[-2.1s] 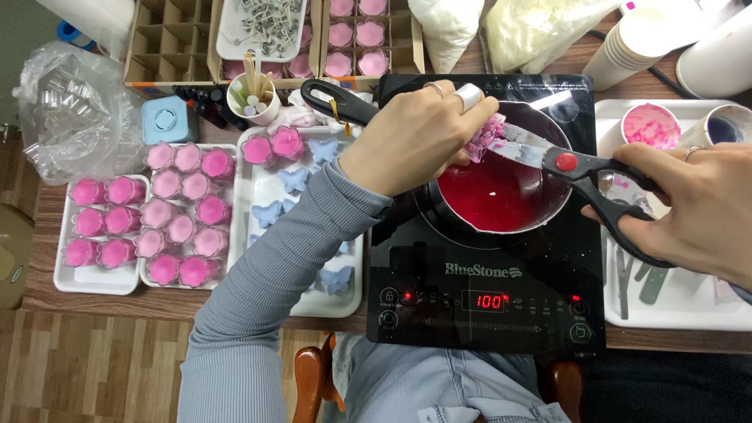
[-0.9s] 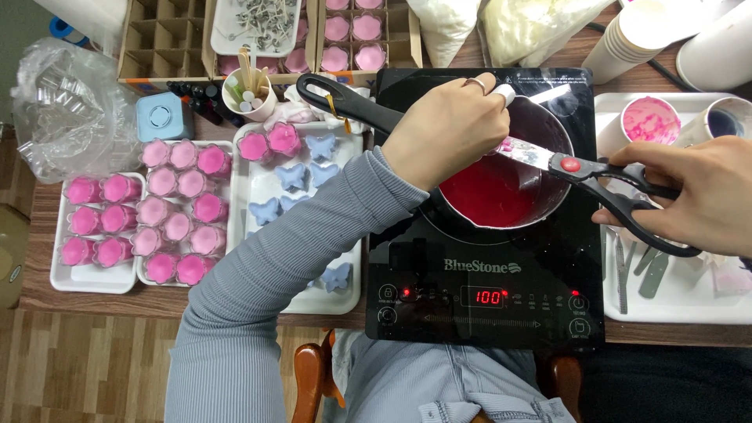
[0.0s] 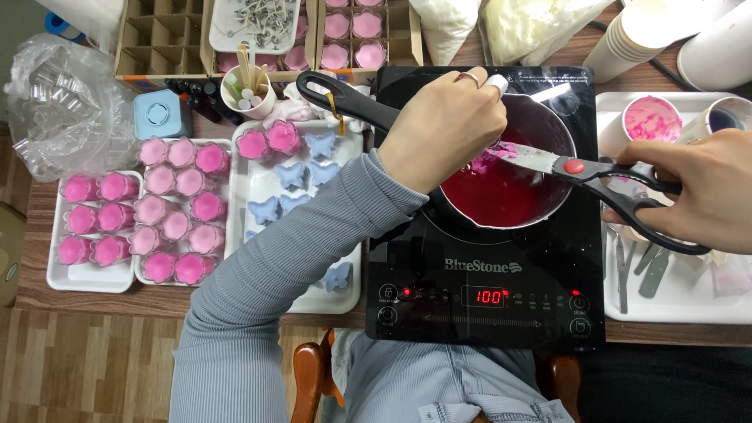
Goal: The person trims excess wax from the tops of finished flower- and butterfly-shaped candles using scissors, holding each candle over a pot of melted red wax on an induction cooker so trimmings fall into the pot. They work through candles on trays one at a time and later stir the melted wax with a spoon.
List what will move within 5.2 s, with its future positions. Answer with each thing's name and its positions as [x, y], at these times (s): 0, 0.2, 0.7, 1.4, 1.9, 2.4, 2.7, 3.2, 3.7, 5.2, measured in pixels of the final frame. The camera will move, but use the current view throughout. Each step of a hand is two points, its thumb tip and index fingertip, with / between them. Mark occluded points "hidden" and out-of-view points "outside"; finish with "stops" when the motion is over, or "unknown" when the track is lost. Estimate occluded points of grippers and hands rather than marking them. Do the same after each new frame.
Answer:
black scissors with red pivot: [585, 170] [595, 168] [617, 171] [606, 182] [570, 165] [571, 175] [578, 167] [572, 168] [583, 184] [578, 171]
clear flower-shaped cup with pink wax: [484, 155] [486, 148] [467, 126] [470, 132] [489, 124] [494, 122] [493, 119] [494, 119] [479, 109] [486, 145]
left hand: [478, 114]/[468, 119] [480, 107]/[472, 112] [470, 153]/[436, 117] [456, 148]/[468, 101] [486, 128]/[501, 126] [493, 115]/[489, 123] [491, 115]/[489, 118] [492, 113]/[486, 122] [476, 104]/[485, 100] [466, 126]/[477, 121]
right hand: [614, 223]/[633, 183] [629, 219]/[644, 183] [640, 231]/[656, 182] [620, 235]/[643, 186] [606, 218]/[612, 185] [605, 221]/[623, 190] [609, 216]/[615, 189] [598, 216]/[617, 183] [631, 219]/[632, 181] [629, 207]/[635, 172]

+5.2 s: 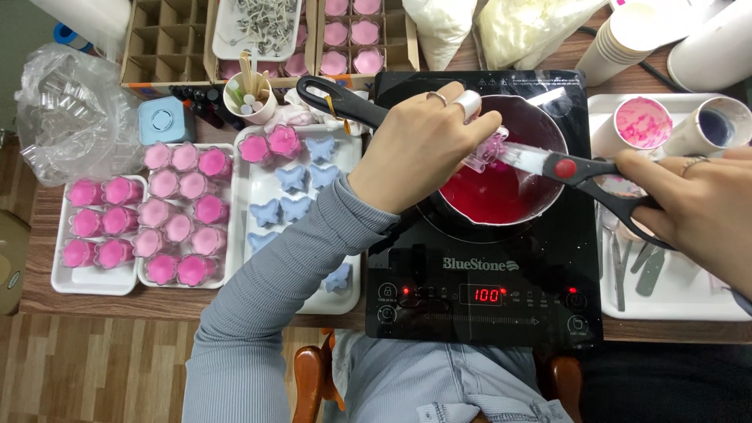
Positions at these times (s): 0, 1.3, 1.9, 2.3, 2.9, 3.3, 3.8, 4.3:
black scissors with red pivot: [576, 173] [562, 166] [562, 160] [557, 176] [587, 190] [600, 176] [566, 177] [575, 185]
clear flower-shaped cup with pink wax: [485, 147] [486, 137] [484, 137] [483, 135] [473, 126] [474, 129] [487, 140] [484, 135]
left hand: [466, 128]/[476, 123] [471, 155]/[481, 106] [460, 144]/[488, 102] [466, 130]/[489, 114] [456, 125]/[479, 101] [459, 147]/[469, 96] [488, 143]/[498, 129] [484, 140]/[491, 129]
right hand: [627, 209]/[632, 174] [611, 211]/[613, 175] [607, 203]/[619, 176] [597, 216]/[609, 186] [630, 227]/[636, 184] [642, 221]/[645, 170] [598, 214]/[607, 175] [600, 225]/[615, 185]

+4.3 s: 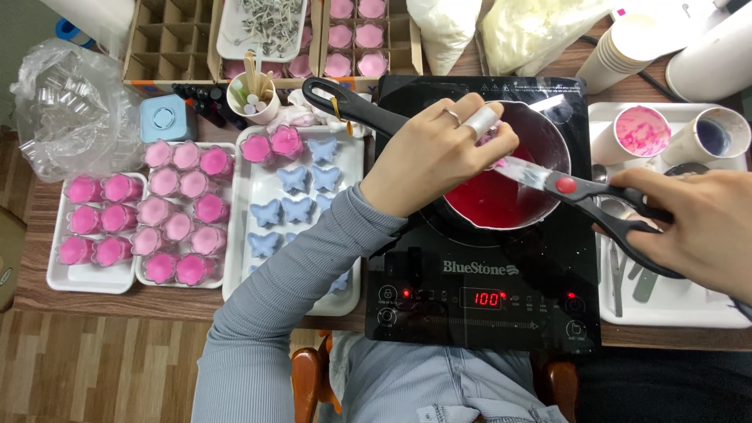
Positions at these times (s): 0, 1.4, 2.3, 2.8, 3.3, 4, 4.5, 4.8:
black scissors with red pivot: [577, 190] [574, 199] [591, 181] [603, 177] [572, 198] [439, 235] [338, 235] [311, 218]
clear flower-shaped cup with pink wax: [490, 139] [490, 133] [484, 131] [472, 137] [468, 153] [351, 177] [274, 193] [257, 185]
left hand: [489, 143]/[497, 133] [486, 137]/[496, 133] [464, 137]/[484, 107] [472, 162]/[457, 113] [481, 185]/[454, 135] [364, 201]/[330, 160] [289, 215]/[255, 181] [269, 200]/[237, 171]
right hand: [602, 231]/[617, 191] [599, 252]/[613, 214] [632, 222]/[642, 173] [604, 230]/[632, 187] [568, 261]/[564, 228] [448, 283]/[443, 264] [352, 278]/[354, 268] [319, 254]/[326, 252]

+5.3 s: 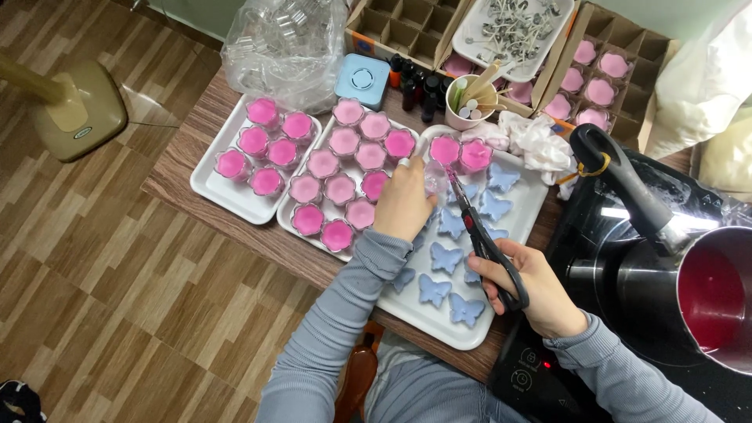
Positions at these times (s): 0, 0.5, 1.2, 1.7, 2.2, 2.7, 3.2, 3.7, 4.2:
black scissors with red pivot: [474, 226] [472, 225] [484, 211] [483, 207] [489, 211] [535, 276] [663, 319] outside outside
clear flower-shaped cup with pink wax: [434, 182] [435, 184] hidden hidden hidden [457, 179] stops
clear flower-shaped cup with pink wax: [444, 149] [444, 149] [444, 149] [447, 149] [448, 149] [486, 214] [694, 269] outside outside
left hand: [433, 198]/[419, 166] [443, 207]/[423, 165] [448, 171]/[428, 146] [448, 171]/[431, 146] [462, 175]/[438, 131] [498, 243]/[477, 188] [682, 301]/[680, 232] outside outside
right hand: [472, 261]/[470, 261] [473, 260]/[468, 259] [481, 246]/[478, 249] [481, 243]/[478, 246] [488, 253]/[479, 248] [536, 329]/[530, 312] [657, 386]/[649, 354] outside outside

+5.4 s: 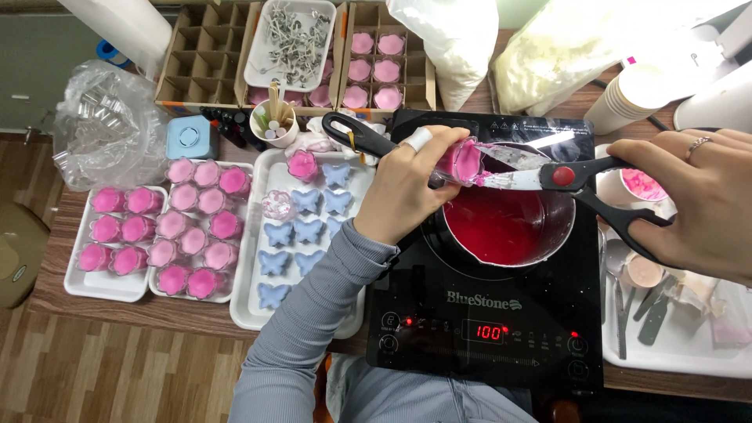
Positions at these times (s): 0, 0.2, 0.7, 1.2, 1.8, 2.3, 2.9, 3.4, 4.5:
black scissors with red pivot: [575, 177] [575, 179] [569, 184] [565, 192] [560, 196] [556, 202] [563, 190] [560, 177] [594, 153]
clear flower-shaped cup with pink wax: [461, 161] [462, 165] [473, 173] [479, 181] [484, 183] [486, 185] [499, 185] [501, 181] [489, 170]
left hand: [456, 188]/[463, 132] [459, 190]/[467, 135] [466, 198]/[477, 142] [467, 201]/[487, 149] [471, 202]/[489, 151] [475, 200]/[488, 158] [496, 202]/[501, 157] [497, 204]/[502, 157] [493, 197]/[497, 149]
right hand: [614, 219]/[620, 156] [620, 223]/[626, 161] [619, 221]/[624, 169] [605, 223]/[634, 193] [597, 225]/[633, 205] [606, 222]/[631, 214] [616, 209]/[623, 188] [630, 181]/[628, 157] [667, 130]/[629, 104]

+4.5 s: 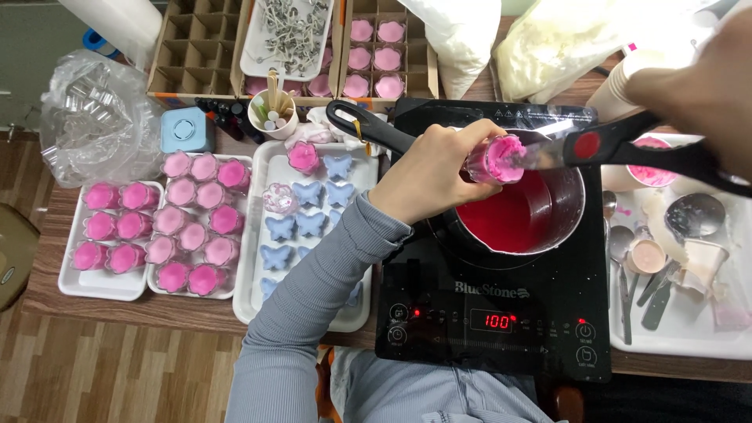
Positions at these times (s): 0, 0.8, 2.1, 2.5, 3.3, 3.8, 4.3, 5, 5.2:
black scissors with red pivot: [599, 145] [621, 172] [598, 198] [587, 202] [582, 206] [582, 205] [572, 206] [583, 207] [584, 208]
clear flower-shaped cup with pink wax: [497, 160] [491, 157] [494, 167] [497, 165] [499, 175] stops
left hand: [500, 187]/[505, 138] [482, 180]/[487, 122] [480, 157]/[485, 149] [490, 161]/[497, 145] [498, 161]/[494, 149] [492, 162]/[497, 155] [496, 161]/[496, 152] [476, 157]/[481, 159] [477, 157]/[480, 159]
right hand: [674, 121]/[636, 94] [649, 225]/[666, 180] [619, 256]/[641, 220] [610, 259]/[634, 229] [596, 258]/[622, 231] [602, 262]/[621, 235] [587, 259]/[615, 233] [601, 264]/[626, 234] [604, 260]/[630, 234]

